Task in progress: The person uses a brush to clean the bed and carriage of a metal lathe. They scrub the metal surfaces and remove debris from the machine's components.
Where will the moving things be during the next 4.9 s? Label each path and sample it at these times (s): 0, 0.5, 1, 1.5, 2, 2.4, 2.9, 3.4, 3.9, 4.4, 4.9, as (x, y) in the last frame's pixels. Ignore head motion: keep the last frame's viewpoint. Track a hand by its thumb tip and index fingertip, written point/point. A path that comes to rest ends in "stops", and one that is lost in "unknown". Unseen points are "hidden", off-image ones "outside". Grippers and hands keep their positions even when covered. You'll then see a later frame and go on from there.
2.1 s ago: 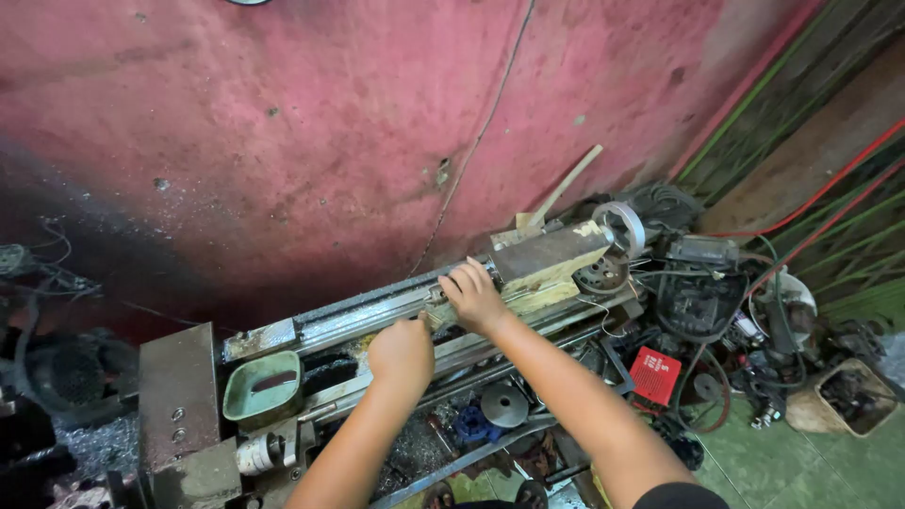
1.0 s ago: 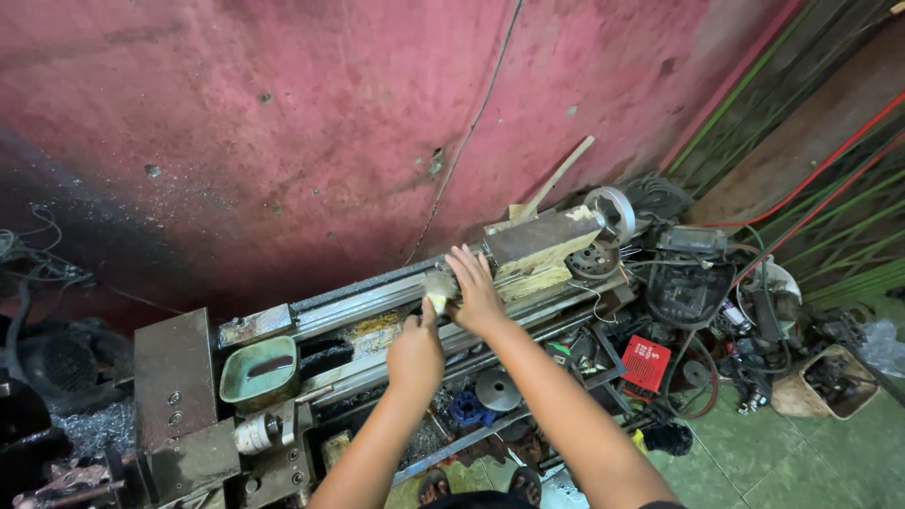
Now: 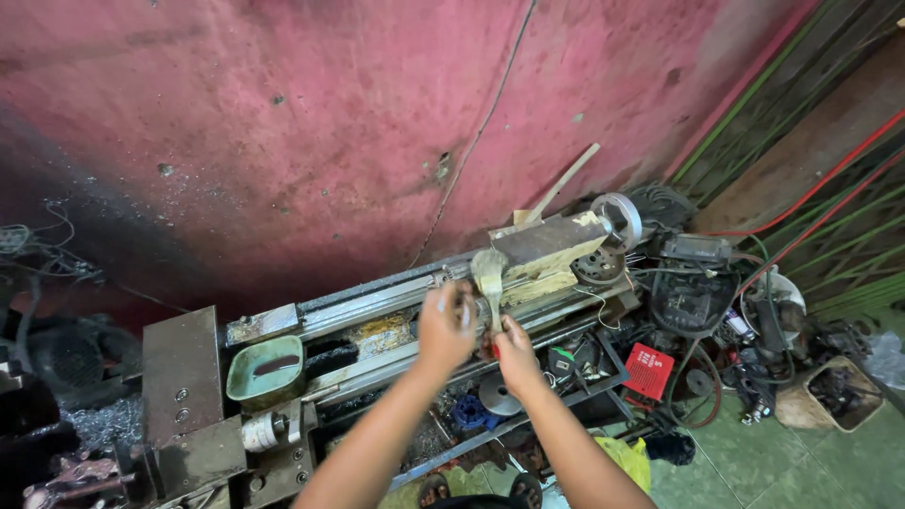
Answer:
paintbrush with wooden handle: (492, 293) (450, 321) (455, 324) (460, 298) (446, 300) (450, 307) (448, 302) (457, 305) (463, 301) (498, 268) (489, 291)
left hand: (471, 298)/(468, 294) (471, 286)/(471, 256) (469, 278)/(466, 266) (475, 279)/(464, 256) (475, 271)/(470, 260) (486, 280)/(469, 258) (476, 270)/(462, 264) (480, 272)/(460, 257) (468, 287)/(452, 269) (471, 270)/(457, 266) (468, 273)/(455, 265)
right hand: (493, 335)/(485, 333) (455, 337)/(455, 356) (466, 342)/(461, 358) (466, 334)/(458, 312) (461, 346)/(454, 319) (470, 355)/(458, 325) (469, 351)/(457, 321) (470, 345)/(461, 321) (484, 346)/(471, 322) (520, 321)/(510, 289) (503, 342)/(493, 311)

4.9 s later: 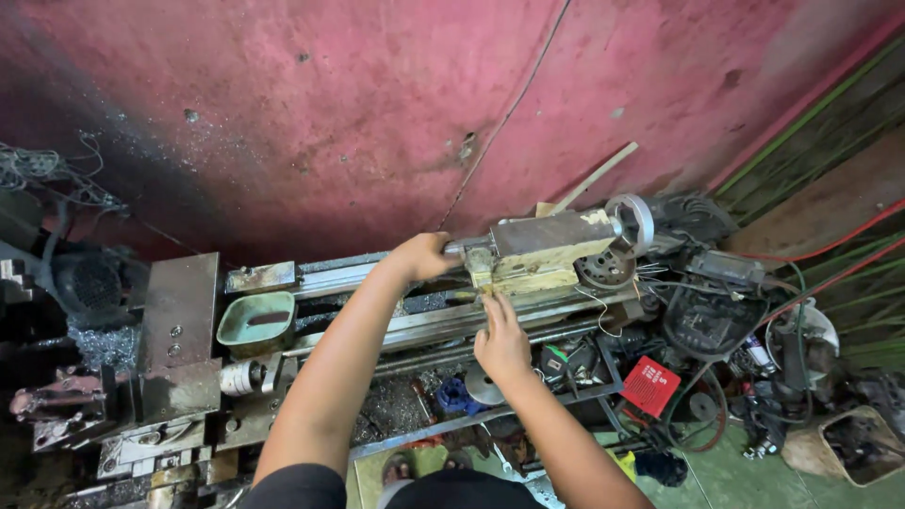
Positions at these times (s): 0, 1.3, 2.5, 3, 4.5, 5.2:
left hand: (464, 256)/(454, 247) (474, 276)/(462, 246) (462, 273)/(456, 253) (465, 280)/(453, 266) (454, 266)/(451, 262) (460, 271)/(453, 264)
right hand: (488, 330)/(483, 298) (487, 305)/(487, 267) (491, 330)/(484, 302) (506, 317)/(487, 281) (498, 325)/(487, 285) (485, 328)/(488, 289)

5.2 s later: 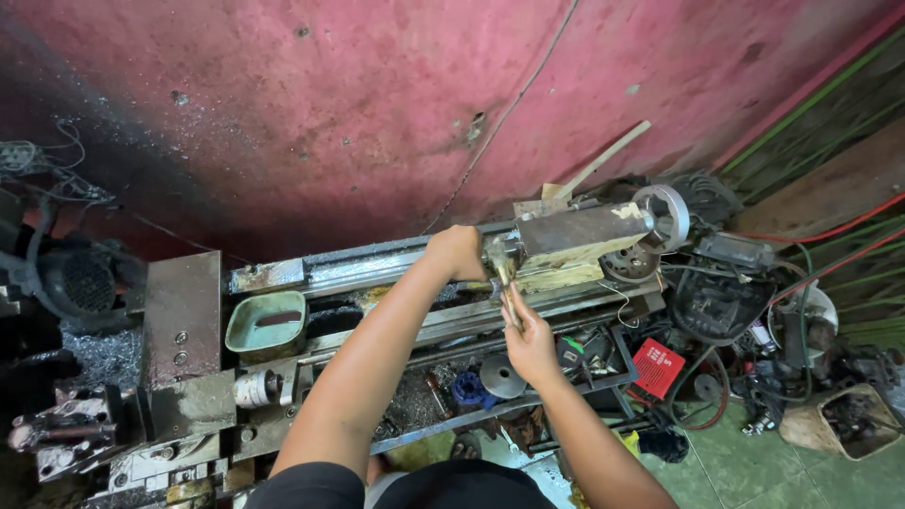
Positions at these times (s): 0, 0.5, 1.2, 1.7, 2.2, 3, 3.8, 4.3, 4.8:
paintbrush with wooden handle: (503, 276) (506, 290) (501, 255) (456, 291) (462, 276) (500, 311) (483, 274) (482, 292) (511, 263)
steel drill chuck: (486, 251) (486, 251) (476, 253) (468, 255) (470, 254) (484, 252) (454, 252) (479, 248) (467, 249)
left hand: (484, 268)/(475, 260) (494, 278)/(479, 251) (470, 267)/(472, 246) (445, 283)/(453, 253) (426, 280)/(428, 267) (475, 262)/(472, 246) (463, 276)/(467, 240) (491, 236)/(486, 234) (458, 200)/(457, 215)
right hand: (508, 326)/(512, 286) (523, 341)/(510, 301) (519, 307)/(505, 272) (485, 343)/(465, 305) (476, 332)/(463, 294) (512, 361)/(501, 328) (493, 322)/(483, 291) (494, 338)/(480, 308) (516, 329)/(515, 281)

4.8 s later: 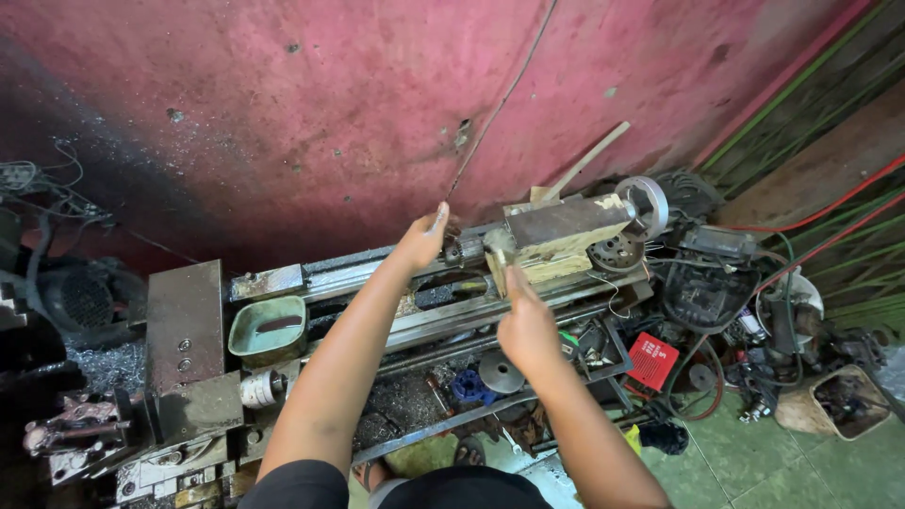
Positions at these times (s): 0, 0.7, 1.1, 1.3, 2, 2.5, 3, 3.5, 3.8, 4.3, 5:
paintbrush with wooden handle: (503, 257) (475, 258) (499, 256) (517, 250) (461, 281) (484, 319) (492, 311) (461, 312) (506, 298) (517, 271) (497, 282)
left hand: (449, 201)/(449, 217) (443, 203)/(447, 225) (442, 209)/(443, 227) (441, 207)/(441, 227) (449, 199)/(444, 224) (482, 249)/(475, 225) (473, 250)/(470, 246) (483, 274)/(473, 257) (487, 272)/(475, 262) stops
right hand: (512, 320)/(508, 274) (489, 293)/(487, 255) (519, 299)/(516, 254) (525, 292)/(534, 255) (475, 335)/(460, 300) (500, 358)/(483, 326) (496, 348)/(490, 328) (472, 334)/(459, 315) (516, 345)/(517, 308) (525, 295)/(511, 274) (499, 296)/(487, 304)

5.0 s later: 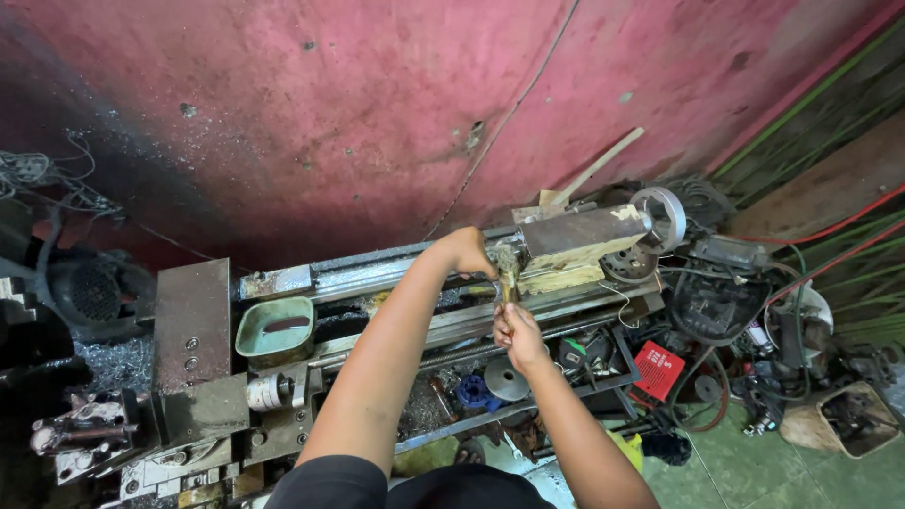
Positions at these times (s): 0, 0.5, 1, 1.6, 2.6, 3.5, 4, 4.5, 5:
paintbrush with wooden handle: (508, 287) (510, 302) (530, 266) (509, 301) (512, 270) (530, 255) (510, 273) (515, 294) (514, 260)
left hand: (497, 281)/(483, 269) (500, 278)/(483, 267) (484, 262)/(479, 247) (492, 276)/(482, 267) (481, 268)/(476, 253) (494, 282)/(478, 244) (480, 264)/(476, 263) (488, 281)/(478, 265) (492, 282)/(479, 265)
right hand: (509, 301)/(496, 308) (512, 319)/(500, 328) (532, 300)/(535, 261) (506, 333)/(506, 304) (513, 311)/(515, 278) (532, 296)/(541, 262) (512, 317)/(514, 284) (516, 330)/(522, 301) (527, 290)/(520, 264)

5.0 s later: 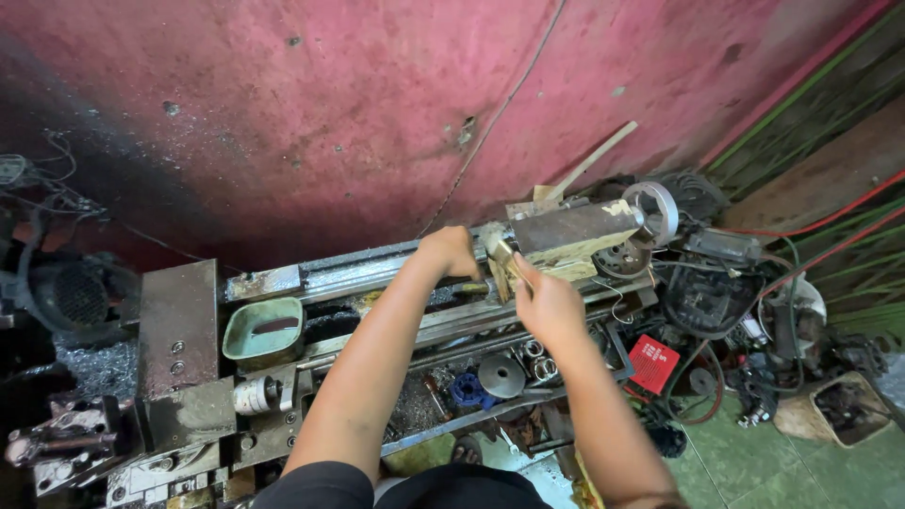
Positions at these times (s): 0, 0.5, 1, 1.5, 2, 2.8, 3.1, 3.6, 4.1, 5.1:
paintbrush with wooden handle: (503, 256) (499, 256) (495, 256) (508, 285) (501, 278) (600, 292) (529, 305) (530, 315) (593, 301) (578, 311)
left hand: (482, 279)/(469, 262) (485, 276)/(468, 258) (487, 277)/(469, 262) (489, 281)/(469, 264) (488, 279)/(470, 261) (483, 251)/(480, 242) (484, 256)/(478, 245) (484, 257)/(477, 246) stops
right hand: (517, 286)/(510, 261) (487, 229)/(492, 228) (505, 300)/(507, 265) (518, 316)/(521, 303) (503, 316)/(507, 285) (589, 318)/(600, 301) (519, 331)/(535, 311) (549, 343)/(542, 318) (582, 325)/(593, 306) (585, 337)/(585, 315)

